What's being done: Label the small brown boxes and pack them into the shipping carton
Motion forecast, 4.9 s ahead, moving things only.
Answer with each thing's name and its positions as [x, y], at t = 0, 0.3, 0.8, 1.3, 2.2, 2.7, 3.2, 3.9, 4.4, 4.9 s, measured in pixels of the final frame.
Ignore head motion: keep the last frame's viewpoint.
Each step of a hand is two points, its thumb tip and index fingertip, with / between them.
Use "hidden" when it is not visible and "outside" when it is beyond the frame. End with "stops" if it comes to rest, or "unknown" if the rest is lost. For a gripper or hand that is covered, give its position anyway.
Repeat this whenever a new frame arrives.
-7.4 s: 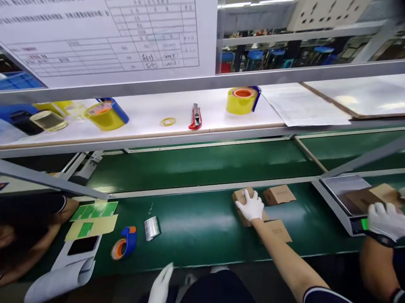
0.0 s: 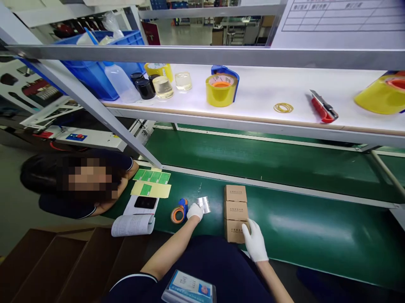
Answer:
curled strip of silver labels: [203, 205] [211, 211] [217, 221] [217, 226] [216, 202] [211, 212] [214, 213] [215, 222] [218, 226] [218, 224]
left hand: [205, 206]/[200, 207] [209, 212]/[208, 208] [214, 231]/[218, 209] [214, 231]/[217, 212] [206, 198]/[202, 184] [210, 230]/[211, 202] [210, 222]/[201, 193] [213, 222]/[215, 211] [217, 223]/[219, 221] [216, 218]/[216, 218]
right hand: [245, 224]/[246, 219] [240, 220]/[240, 212] [219, 227]/[216, 222] [227, 228]/[221, 218] [222, 217]/[218, 208] [223, 209]/[226, 195] [226, 219]/[225, 202] [218, 222]/[215, 215] [225, 223]/[224, 224] [224, 219]/[226, 219]

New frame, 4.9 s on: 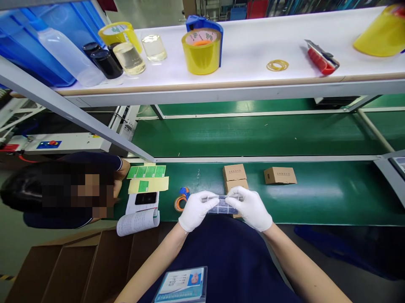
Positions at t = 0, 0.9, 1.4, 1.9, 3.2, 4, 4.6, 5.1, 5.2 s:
curled strip of silver labels: [222, 205] [220, 203] [217, 204] [215, 195] [210, 185] [210, 190] stops
left hand: [219, 199]/[219, 199] [217, 195]/[219, 198] [217, 196]/[221, 201] [220, 196]/[223, 193] [206, 184]/[209, 183] [206, 188]/[209, 188] stops
right hand: [228, 198]/[229, 198] [233, 196]/[226, 186] [226, 197]/[225, 179] [226, 189]/[225, 175] [239, 164]/[234, 153] [243, 180]/[240, 172] [241, 181]/[236, 171] [251, 183]/[252, 183] [252, 189]/[251, 192]

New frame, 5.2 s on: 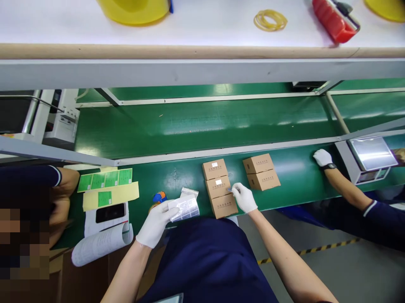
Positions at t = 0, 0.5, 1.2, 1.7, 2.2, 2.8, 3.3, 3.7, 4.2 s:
curled strip of silver labels: [185, 207] [186, 213] [189, 214] [201, 222] [195, 238] [198, 249] [194, 241] [194, 246] [198, 237]
left hand: [180, 208]/[183, 202] [182, 214]/[185, 204] [183, 216]/[185, 207] [194, 224]/[192, 205] [190, 239]/[191, 220] [192, 243]/[193, 239] [189, 232]/[191, 229] [193, 233]/[195, 231] [195, 227]/[198, 223]
right hand: [233, 189]/[233, 192] [227, 200]/[228, 204] [230, 198]/[235, 198] [208, 224]/[204, 206] [200, 236]/[197, 227] [201, 237]/[205, 237] [215, 231]/[208, 230] [209, 232]/[199, 221] [210, 222]/[205, 206]

